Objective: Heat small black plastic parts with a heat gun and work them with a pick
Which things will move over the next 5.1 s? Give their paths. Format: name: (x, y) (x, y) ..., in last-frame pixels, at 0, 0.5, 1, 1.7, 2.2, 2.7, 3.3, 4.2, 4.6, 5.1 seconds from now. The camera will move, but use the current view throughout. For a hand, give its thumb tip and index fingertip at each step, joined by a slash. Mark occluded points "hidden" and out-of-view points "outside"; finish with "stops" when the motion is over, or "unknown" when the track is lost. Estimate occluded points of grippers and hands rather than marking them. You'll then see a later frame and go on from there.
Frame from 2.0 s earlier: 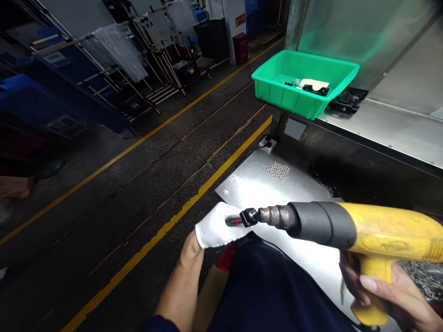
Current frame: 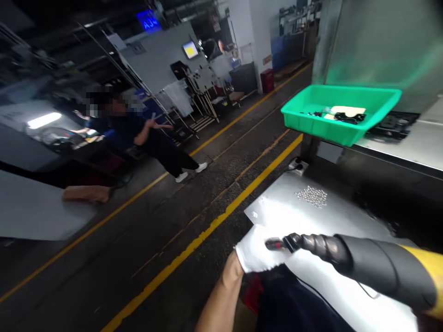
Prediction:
red and black cutting pliers: (276, 244) (275, 240) (275, 235) (278, 233) stops
small black plastic part: (292, 243) (291, 238) (290, 234) (294, 232) stops

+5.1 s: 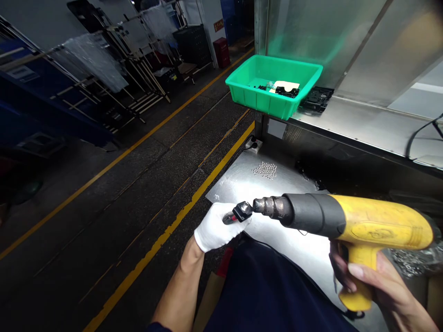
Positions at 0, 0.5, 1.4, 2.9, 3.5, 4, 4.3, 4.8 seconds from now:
yellow heat gun: (352, 221) (355, 218) (332, 204) (347, 225) stops
red and black cutting pliers: (229, 218) (233, 213) (274, 204) (233, 201) stops
small black plastic part: (242, 211) (245, 202) (269, 185) (233, 185) (233, 186) (233, 186) (234, 187) (236, 187)
left hand: (251, 219)/(241, 228) (250, 215)/(246, 219) (291, 204)/(284, 205) (245, 191)/(243, 195) (244, 191)/(243, 200) (243, 193)/(241, 204) (242, 193)/(243, 199) (240, 194)/(241, 194)
right hand: (351, 263)/(342, 264) (353, 260)/(334, 245) (302, 227)/(306, 221) (335, 263)/(329, 271) (333, 263)/(326, 269) (334, 263)/(328, 270) (335, 265)/(327, 267) (337, 265)/(323, 248)

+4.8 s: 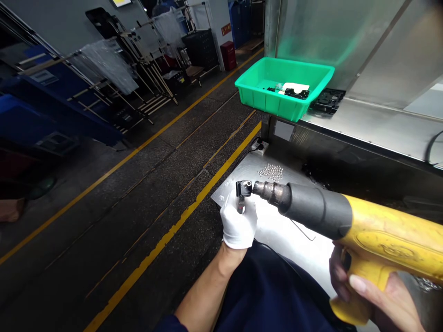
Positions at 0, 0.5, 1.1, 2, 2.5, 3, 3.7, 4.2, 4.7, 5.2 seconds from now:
yellow heat gun: (363, 231) (363, 229) (362, 229) (363, 228) (360, 226) (377, 229) (383, 232) (384, 232) (384, 232) (297, 201)
red and black cutting pliers: (241, 204) (242, 204) (242, 204) (242, 204) (242, 204) (244, 207) (245, 206) (246, 205) (247, 206) (228, 211)
small black plastic part: (244, 188) (246, 188) (245, 188) (245, 188) (245, 188) (248, 192) (251, 191) (253, 190) (254, 190) (232, 194)
left hand: (248, 195)/(249, 195) (247, 197)/(249, 191) (248, 195)/(251, 191) (250, 196)/(250, 196) (252, 195)/(254, 202) (263, 198)/(263, 216) (264, 199)/(263, 219) (263, 200)/(261, 215) (265, 200)/(262, 216) (247, 207)/(246, 228)
right hand: (351, 272)/(336, 253) (352, 269)/(336, 252) (352, 270)/(333, 248) (351, 268)/(334, 247) (351, 267)/(333, 247) (364, 273)/(345, 251) (370, 276)/(354, 265) (370, 277)/(353, 264) (372, 280)/(357, 271) (285, 210)/(284, 213)

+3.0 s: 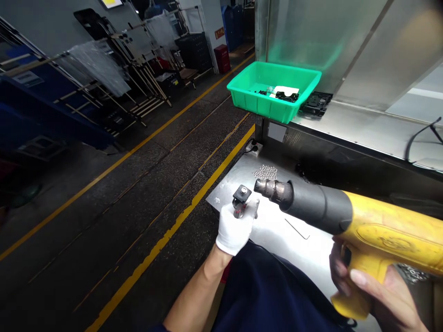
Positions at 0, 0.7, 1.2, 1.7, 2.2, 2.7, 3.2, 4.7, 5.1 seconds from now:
yellow heat gun: (363, 226) (369, 229) (370, 228) (370, 228) (291, 201) (246, 189) (244, 184) stops
red and black cutting pliers: (238, 208) (239, 208) (240, 207) (241, 207) (221, 214) (199, 212) (210, 205) (295, 264) (292, 265)
small black plastic part: (242, 194) (245, 192) (246, 191) (248, 192) (226, 197) (204, 197) (215, 192) (314, 254) (311, 257)
thin L-shaped metal pick: (297, 229) (297, 229) (297, 229) (297, 229) (297, 229) (297, 229) (292, 223) (354, 260) (348, 264)
left hand: (256, 199)/(256, 217) (257, 200)/(257, 220) (256, 201)/(254, 216) (258, 201)/(256, 217) (241, 209)/(239, 230) (212, 204)/(209, 225) (224, 204)/(217, 217) (309, 271)/(296, 285) (304, 271)/(289, 279)
right hand: (353, 269)/(335, 248) (357, 271)/(343, 262) (358, 273)/(343, 260) (360, 276)/(347, 267) (279, 211)/(279, 213) (240, 198)/(241, 198) (263, 210)/(267, 208) (398, 275)/(379, 272) (383, 275)/(364, 269)

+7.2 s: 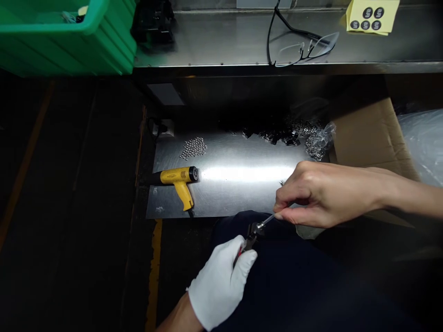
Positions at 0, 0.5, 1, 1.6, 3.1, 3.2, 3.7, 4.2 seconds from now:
red and black cutting pliers: (243, 250) (250, 254) (249, 249) (249, 247) (215, 234) (216, 229) (215, 219) (201, 227)
small black plastic part: (255, 231) (266, 240) (266, 234) (265, 235) (219, 220) (222, 215) (220, 204) (203, 214)
thin L-shaped metal pick: (275, 216) (287, 216) (287, 208) (281, 208) (234, 204) (239, 199) (239, 192) (227, 171)
left hand: (251, 250)/(246, 265) (259, 257)/(249, 271) (257, 252)/(246, 266) (257, 250)/(241, 265) (212, 242)/(221, 242) (221, 231)/(228, 247) (213, 220)/(225, 235) (200, 228)/(211, 243)
right hand: (286, 213)/(281, 221) (292, 223)/(290, 225) (289, 216)/(287, 216) (283, 218)/(285, 214) (221, 196)/(225, 200) (240, 199)/(250, 202) (237, 193)/(241, 199) (224, 169)/(225, 170)

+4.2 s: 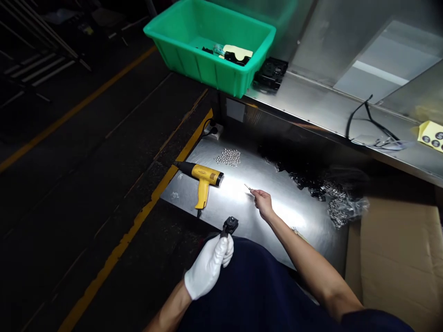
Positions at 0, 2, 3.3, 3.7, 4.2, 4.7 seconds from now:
red and black cutting pliers: (224, 236) hidden hidden (248, 218) (266, 217) (277, 233)
thin L-shaped metal pick: (252, 192) hidden (317, 206) (312, 202) (306, 197) (321, 230)
small black plastic part: hidden hidden hidden (317, 190) (306, 196) (315, 222)

